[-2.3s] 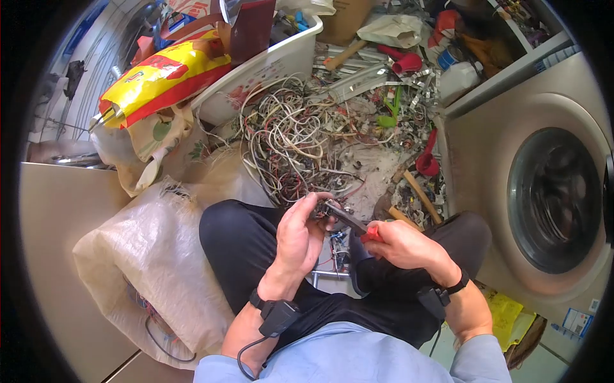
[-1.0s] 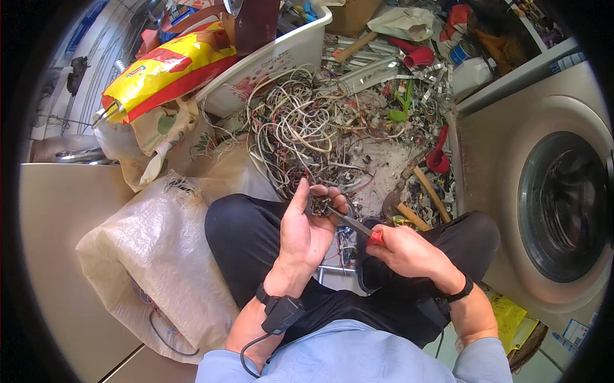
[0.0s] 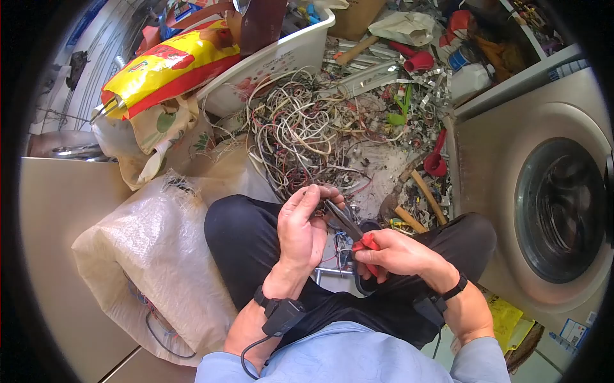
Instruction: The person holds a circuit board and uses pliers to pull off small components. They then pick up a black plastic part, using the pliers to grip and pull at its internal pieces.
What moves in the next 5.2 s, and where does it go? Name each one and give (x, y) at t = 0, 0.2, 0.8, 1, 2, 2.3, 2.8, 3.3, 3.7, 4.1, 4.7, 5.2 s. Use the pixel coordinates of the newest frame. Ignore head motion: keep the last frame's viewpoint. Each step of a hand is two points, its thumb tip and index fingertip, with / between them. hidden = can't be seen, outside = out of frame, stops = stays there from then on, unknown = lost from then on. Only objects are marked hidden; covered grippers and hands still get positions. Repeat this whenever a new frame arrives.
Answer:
red-handled needle-nose pliers: (359, 237) (361, 235) (353, 240) (352, 242) (352, 218) (359, 218) (365, 218) (361, 222) (366, 222) stops
small black plastic electronic part: (320, 208) (325, 209) (314, 208) (313, 209) (307, 205) (306, 205) (312, 199) (320, 205) (321, 204) (323, 201) (322, 202) (336, 206)
left hand: (308, 189)/(326, 191) (314, 188)/(334, 191) (294, 185)/(315, 190) (292, 184)/(315, 188) (288, 182)/(309, 189) (284, 183)/(305, 190) (290, 182)/(311, 186) (308, 187)/(321, 190) (305, 184)/(322, 186) (303, 182)/(323, 184) (303, 183)/(321, 185) (326, 188)/(341, 189)
right hand: (357, 254)/(364, 266) (356, 252)/(365, 263) (346, 260)/(355, 269) (347, 263)/(354, 275) (363, 221)/(364, 215) (367, 227)/(368, 218) (374, 226)/(378, 221) (378, 231)/(381, 227) (383, 231)/(386, 227) stops

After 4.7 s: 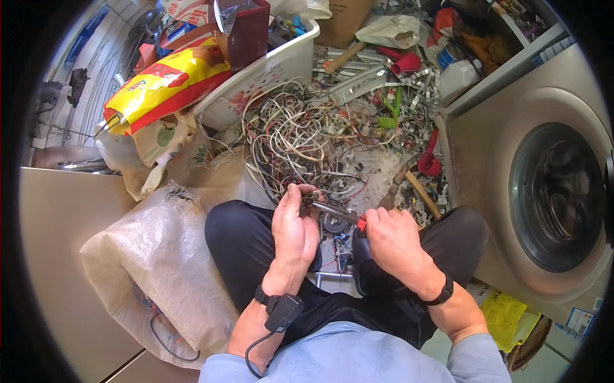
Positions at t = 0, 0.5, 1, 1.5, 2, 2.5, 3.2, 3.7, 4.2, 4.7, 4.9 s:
red-handled needle-nose pliers: (356, 220) (357, 222) (355, 235) (340, 245) (344, 242) (337, 241) (339, 236) (346, 227) (353, 217) (349, 220) (350, 221)
small black plastic electronic part: (309, 204) (322, 206) (311, 205) (301, 208) (312, 206) (305, 208) (294, 211) (289, 205) (299, 209) stops
left hand: (289, 187)/(307, 187) (311, 190)/(326, 190) (290, 188)/(309, 191) (286, 201)/(299, 196) (296, 186)/(312, 188) (292, 186)/(304, 191) (279, 188)/(289, 195) (270, 185)/(282, 189) (283, 187)/(295, 191) stops
right hand: (372, 228)/(374, 224) (373, 229)/(375, 225) (355, 252)/(356, 253) (338, 261)/(340, 274) (339, 260)/(342, 270) (329, 257)/(336, 262) (345, 241)/(346, 234) (338, 243)/(343, 246) (366, 220)/(366, 210) (363, 222)/(360, 206) (362, 228)/(362, 219)

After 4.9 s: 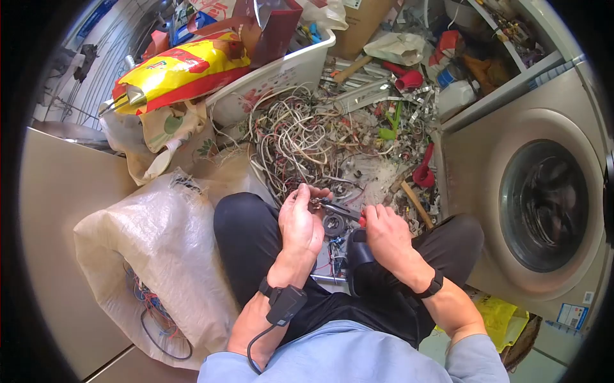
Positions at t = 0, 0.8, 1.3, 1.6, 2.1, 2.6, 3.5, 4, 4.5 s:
red-handled needle-nose pliers: (359, 218) (358, 216) (358, 221) (362, 218) (365, 219) (362, 218) (371, 215) stops
small black plastic electronic part: (314, 205) (310, 201) (311, 201) (318, 204) (318, 202) (317, 200) (325, 203) (334, 204) (327, 204)
left hand: (301, 185)/(311, 189) (293, 180)/(304, 181) (291, 184)/(303, 186) (307, 184)/(312, 186) (299, 184)/(310, 187) (299, 183)/(310, 185) (313, 188)/(323, 192) (327, 189)/(334, 192) (320, 189)/(326, 190)
right hand: (370, 225)/(371, 217) (369, 222)/(368, 213) (369, 228)/(368, 220) (377, 222)/(378, 219) (379, 227)/(379, 220) (375, 225)/(377, 221) (383, 224)/(386, 221) (387, 222)/(386, 214) (383, 223)/(381, 214)

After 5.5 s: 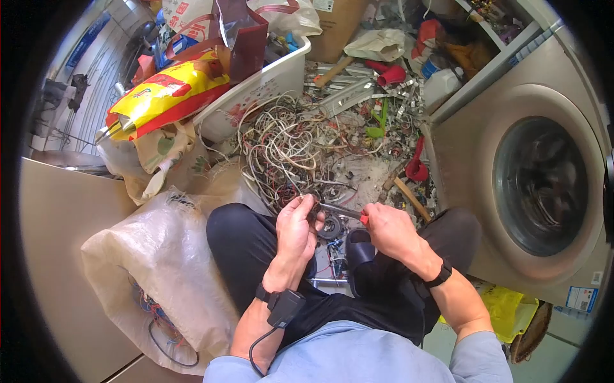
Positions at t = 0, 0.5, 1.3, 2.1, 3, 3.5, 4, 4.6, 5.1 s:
red-handled needle-nose pliers: (360, 216) (422, 164) (357, 204) (355, 205) (354, 216) (352, 215) (355, 212) stops
right hand: (371, 221)/(373, 218) (432, 174)/(437, 171) (371, 212)/(368, 190) (368, 210)/(367, 202) (363, 219)/(361, 211) (364, 220)/(362, 212) (367, 218)/(366, 211) (372, 219)/(371, 211) (373, 220)/(371, 212)

